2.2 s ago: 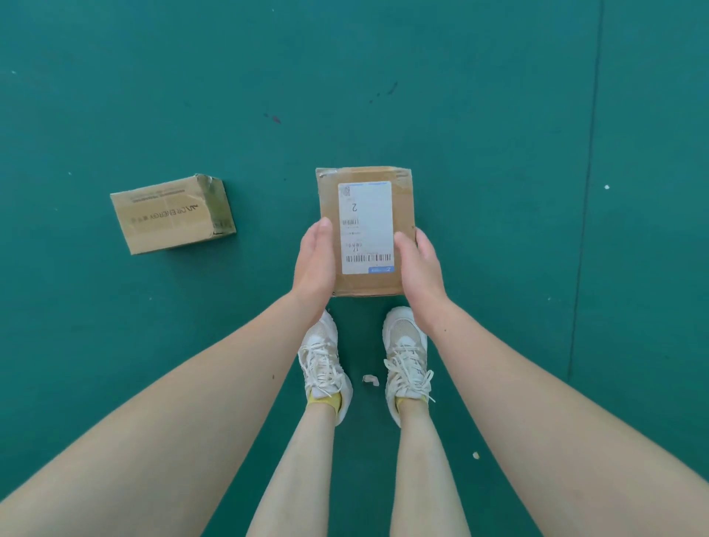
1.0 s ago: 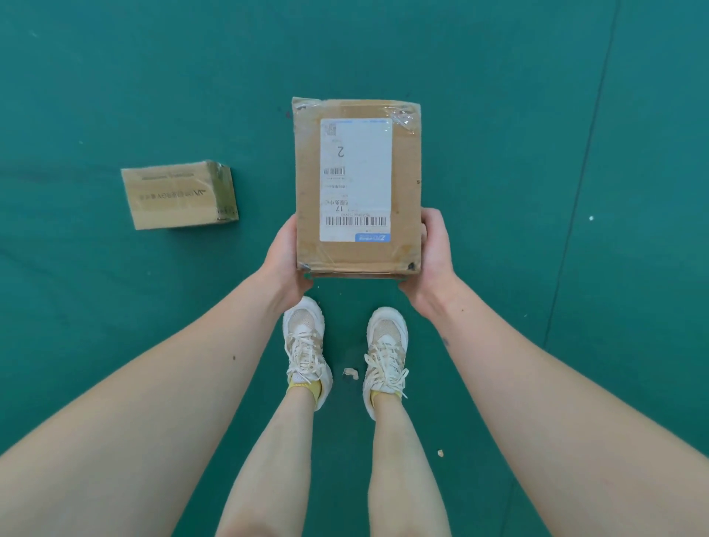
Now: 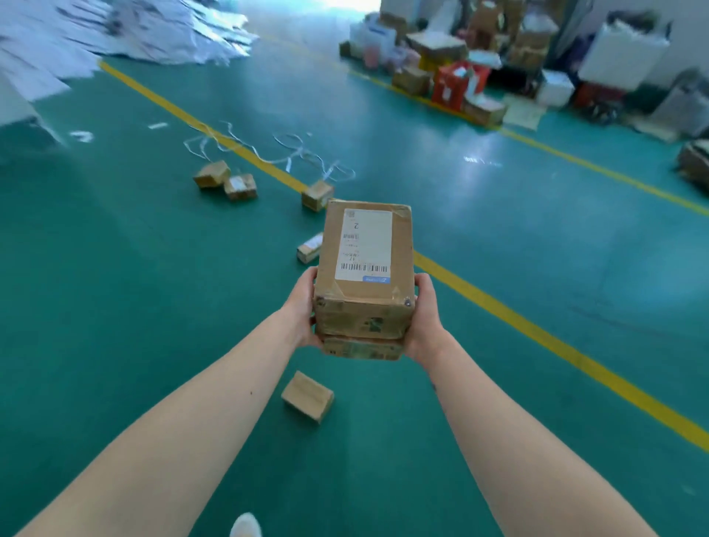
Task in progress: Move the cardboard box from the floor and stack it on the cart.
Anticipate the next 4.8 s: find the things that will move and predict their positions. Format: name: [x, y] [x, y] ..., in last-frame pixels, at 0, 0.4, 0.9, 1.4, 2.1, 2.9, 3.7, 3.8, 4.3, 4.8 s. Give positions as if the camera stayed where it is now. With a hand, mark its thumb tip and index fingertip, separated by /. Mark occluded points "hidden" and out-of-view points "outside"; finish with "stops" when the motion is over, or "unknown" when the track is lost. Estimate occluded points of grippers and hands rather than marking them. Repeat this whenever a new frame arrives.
cardboard box with large white shipping label: [366, 266] [117, 186] outside outside hidden hidden hidden hidden hidden hidden
flat cardboard box with printed codes: [361, 348] [183, 286] outside outside outside hidden hidden hidden hidden hidden
left hand: [326, 267]/[349, 284] [68, 202]/[119, 221] outside outside unknown
right hand: [412, 272]/[377, 285] [183, 174]/[155, 208] outside outside outside unknown

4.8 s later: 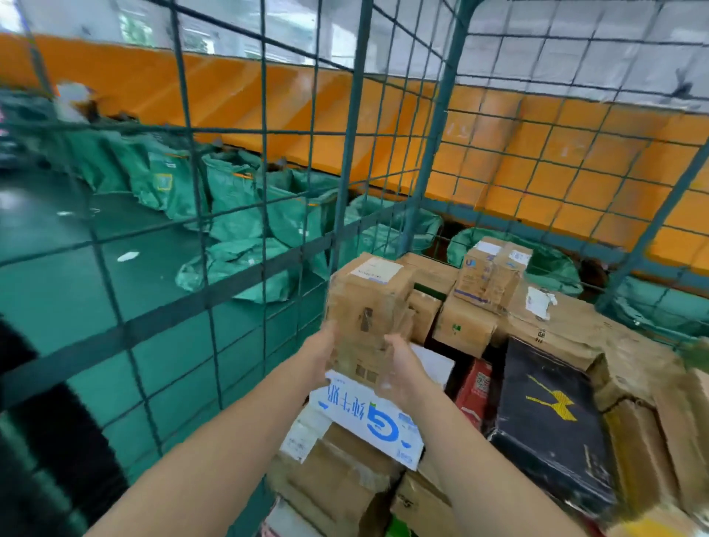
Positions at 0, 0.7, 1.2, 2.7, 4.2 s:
left hand: [341, 327]/[345, 342] outside unknown
right hand: [384, 341]/[373, 345] outside unknown

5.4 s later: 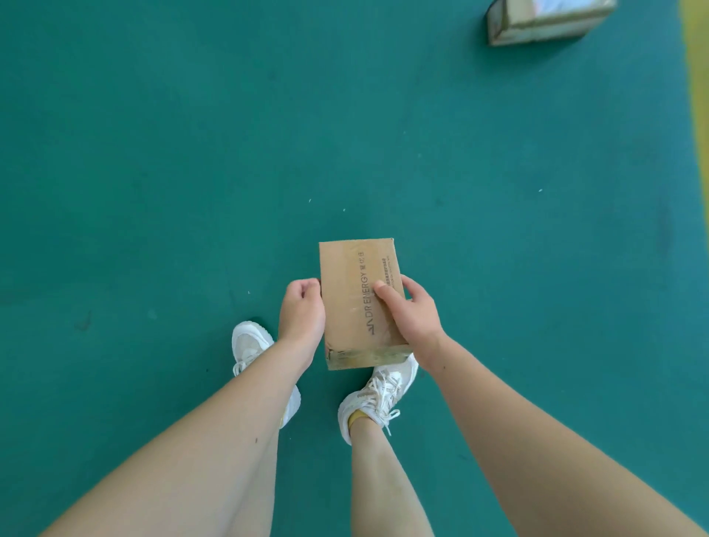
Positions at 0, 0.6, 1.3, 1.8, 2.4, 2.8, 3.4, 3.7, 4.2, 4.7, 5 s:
brown cardboard box with a line of text: [362, 301] [482, 133] outside outside outside outside outside outside hidden hidden hidden
narrow cardboard box with white label: [548, 20] [548, 20] [548, 20] [548, 20] [546, 22] [549, 21] outside hidden hidden hidden hidden
left hand: [311, 281]/[322, 287] outside/[488, 87] outside outside outside outside outside unknown
right hand: [374, 281]/[378, 278] [563, 59]/[545, 89] outside outside outside/[574, 10] outside/[582, 3] outside unknown

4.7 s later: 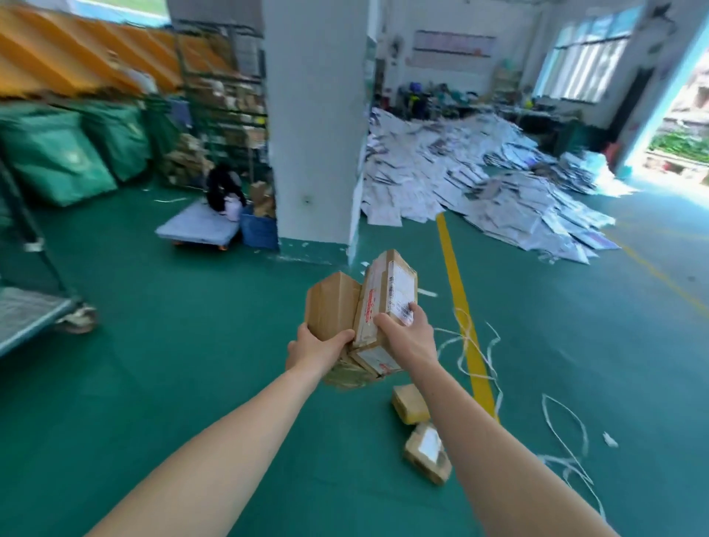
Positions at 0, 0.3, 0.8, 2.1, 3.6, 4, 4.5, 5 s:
brown cardboard box with a line of text: [336, 321] [166, 257] outside outside outside outside outside outside
narrow cardboard box with white label: [384, 310] [218, 241] outside outside outside outside outside outside
left hand: [352, 326]/[308, 323] [195, 266]/[154, 272] outside outside outside outside outside outside
right hand: [374, 313]/[406, 300] [203, 254]/[242, 239] outside/[28, 208] outside outside outside outside outside

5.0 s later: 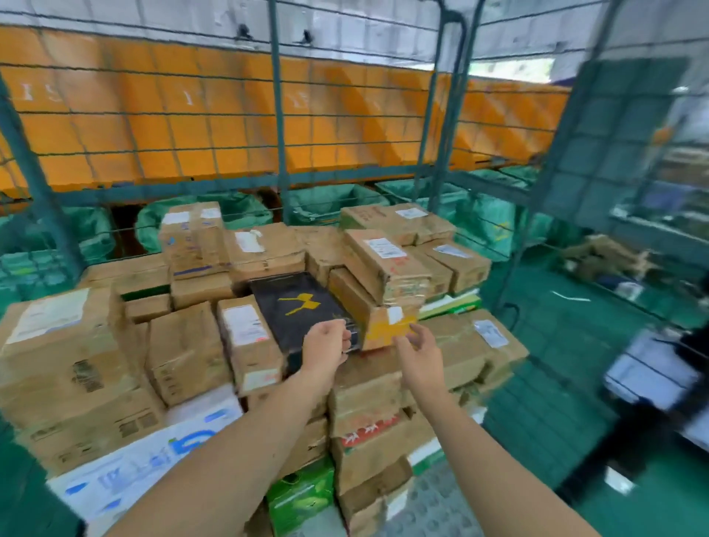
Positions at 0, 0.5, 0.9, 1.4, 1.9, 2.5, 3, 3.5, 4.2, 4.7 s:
left hand: [343, 322]/[348, 326] outside unknown
right hand: [397, 335]/[410, 323] outside unknown

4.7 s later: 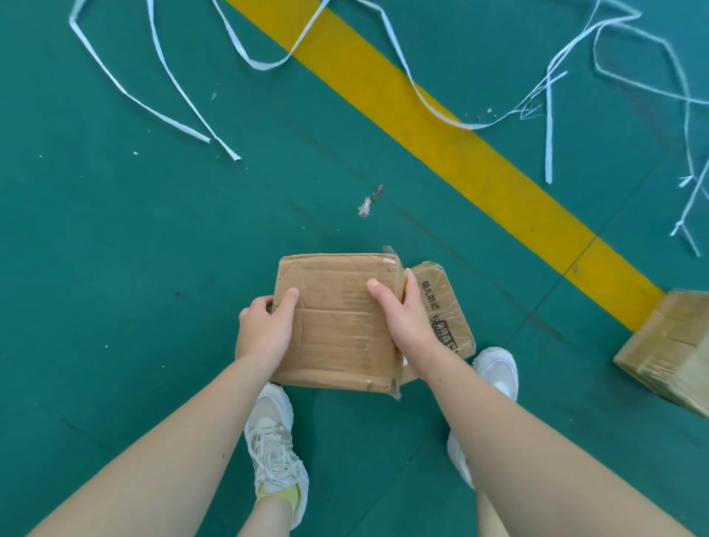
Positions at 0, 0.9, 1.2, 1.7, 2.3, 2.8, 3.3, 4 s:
square cardboard box with yellow tape: [338, 322] [415, 337] [409, 339] [366, 361] hidden hidden hidden hidden
flat cardboard box with label and black Chinese print: [441, 316] [391, 275] [391, 313] [391, 462] hidden hidden hidden hidden
left hand: [291, 287]/[279, 297] [373, 326]/[368, 331] [374, 327]/[368, 343] [252, 409]/[278, 405] unknown
right hand: [366, 277]/[400, 264] [440, 305]/[444, 294] [448, 332]/[458, 319] [518, 429]/[477, 412] unknown

